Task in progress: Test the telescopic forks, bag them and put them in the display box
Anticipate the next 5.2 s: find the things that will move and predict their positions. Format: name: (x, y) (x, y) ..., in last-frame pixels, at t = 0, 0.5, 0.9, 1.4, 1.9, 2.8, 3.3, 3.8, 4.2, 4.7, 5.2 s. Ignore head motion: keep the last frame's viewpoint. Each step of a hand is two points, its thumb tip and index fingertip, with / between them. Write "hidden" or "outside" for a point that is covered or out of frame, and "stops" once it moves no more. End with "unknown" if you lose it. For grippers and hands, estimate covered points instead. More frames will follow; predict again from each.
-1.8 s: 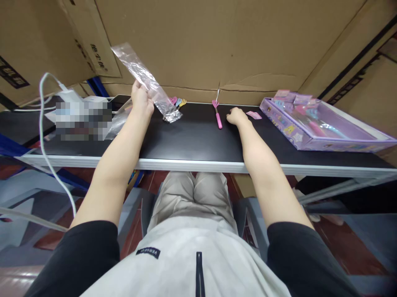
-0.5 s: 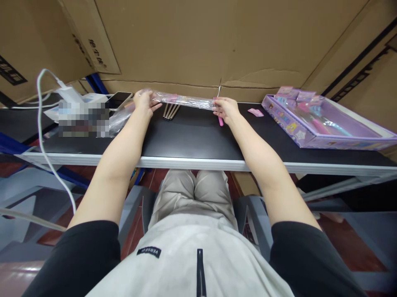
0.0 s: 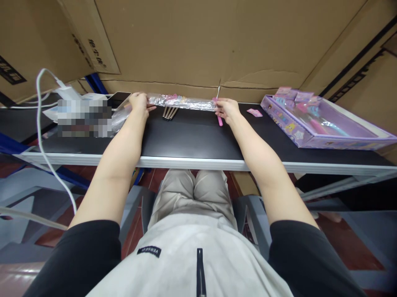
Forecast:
clear plastic sleeve bag: (179, 102) (179, 108) (179, 108) (178, 110) (178, 111) (178, 112) (169, 110) (174, 111) (175, 111) (172, 110) (172, 109)
pink telescopic fork: (219, 118) (219, 118) (219, 118) (219, 118) (218, 113) (216, 109) (214, 110) (216, 110) (216, 110) (220, 105) (221, 111)
left hand: (152, 92)/(144, 88) (152, 102)/(147, 94) (155, 102)/(147, 93) unknown
right hand: (215, 104)/(215, 99) (213, 108)/(215, 102) (212, 108)/(213, 99) (210, 106)/(212, 95) (217, 114)/(217, 107) (223, 114)/(227, 110) (219, 113)/(224, 104) (229, 117)/(225, 115) (221, 114)/(221, 113) (228, 108)/(224, 107) unknown

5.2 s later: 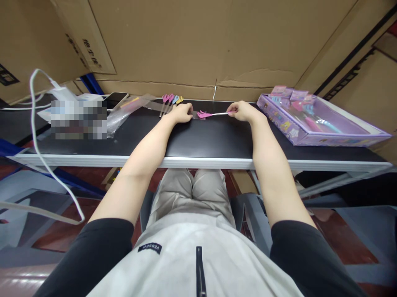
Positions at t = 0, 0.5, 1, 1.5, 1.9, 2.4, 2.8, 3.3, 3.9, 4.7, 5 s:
pink telescopic fork: (216, 109) (218, 115) (219, 116) (217, 116) (215, 115) (209, 116) (206, 115) (206, 114) (207, 115) (198, 111) (197, 111)
left hand: (191, 116)/(192, 112) (196, 116)/(195, 115) (197, 116)/(195, 115) (197, 115)/(198, 114) (197, 114)/(198, 114) (199, 115)/(199, 115) (202, 114)/(204, 115) (202, 114)/(206, 114) (205, 113)/(208, 114) (197, 119)/(197, 106) (195, 115)/(193, 112)

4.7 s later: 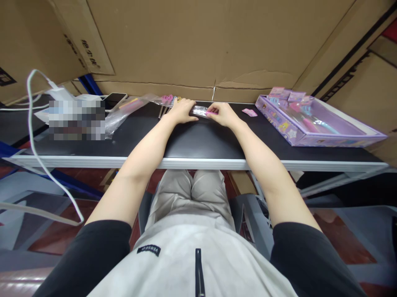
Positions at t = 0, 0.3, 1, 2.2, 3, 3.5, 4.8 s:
clear plastic sleeve bag: (172, 105) (170, 106) (163, 108) (173, 110) (181, 109) (194, 115) (199, 116)
left hand: (196, 119)/(196, 107) (194, 116)/(192, 112) (187, 113)/(186, 112) (192, 113)/(194, 113) (194, 115)/(198, 115) (201, 119)/(204, 121) (196, 123)/(205, 116)
right hand: (204, 116)/(204, 115) (200, 116)/(204, 115) (219, 110)/(221, 109) (204, 113)/(211, 111) (200, 121)/(209, 117) (199, 127)/(209, 123) (200, 129)/(208, 126)

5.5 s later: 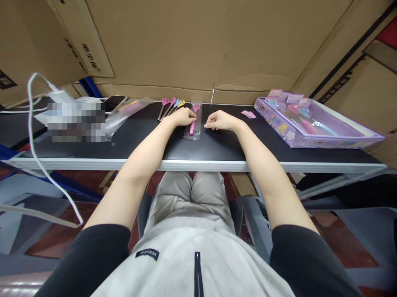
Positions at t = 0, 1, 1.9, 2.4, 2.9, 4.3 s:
clear plastic sleeve bag: (194, 120) (186, 122) (185, 117) stops
pink telescopic fork: (194, 120) (186, 120) (187, 116) stops
left hand: (193, 119)/(197, 118) (185, 120)/(191, 118) (182, 118)/(187, 118) stops
right hand: (204, 129)/(209, 128) (204, 131)/(209, 129) (205, 129)/(209, 128) (215, 114)/(215, 115) (238, 107)/(244, 104) unknown

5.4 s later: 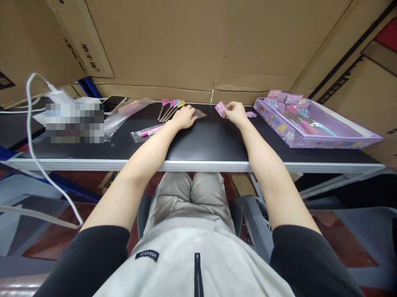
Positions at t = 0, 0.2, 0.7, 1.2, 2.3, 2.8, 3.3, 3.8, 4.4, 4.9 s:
small pink label card: (221, 109) (218, 110) (209, 112) (210, 111) (209, 118) (207, 119) (207, 118) (207, 119) (206, 113) (206, 115)
left hand: (194, 116)/(194, 114) (195, 117)/(196, 117) (195, 119)/(201, 120) (197, 120)/(206, 119) (199, 125)/(203, 125) (201, 125)/(202, 126) (202, 126)/(201, 118) (203, 127)/(201, 118) (199, 113)/(196, 117) (199, 114)/(197, 116)
right hand: (224, 113)/(223, 111) (220, 113)/(220, 113) (210, 115)/(213, 114) (212, 113)/(214, 112) (213, 119)/(215, 116) (211, 119)/(213, 118) (209, 120)/(212, 117) (208, 120)/(210, 117) (209, 115)/(212, 111) (207, 120)/(212, 111)

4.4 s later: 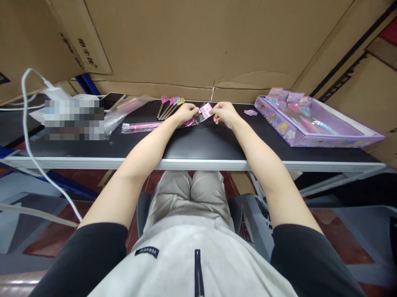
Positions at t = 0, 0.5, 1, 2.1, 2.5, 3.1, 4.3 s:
clear plastic sleeve bag: (160, 125) (159, 126) (160, 125) (161, 125) (161, 126) (161, 126) (169, 123)
pink telescopic fork: (158, 125) (158, 125) (158, 125) (159, 125) (159, 126) (159, 125) (166, 123)
left hand: (199, 111)/(196, 115) (199, 112)/(197, 114) (200, 111)/(198, 113) (200, 110)/(199, 113) (202, 110)/(200, 112) (202, 110)/(200, 112) (205, 127)/(206, 114)
right hand: (209, 113)/(213, 109) (207, 118)/(212, 109) (205, 119)/(209, 112) (203, 113)/(208, 113) (202, 114)/(208, 113) (200, 113)/(207, 113) (207, 110)/(214, 107)

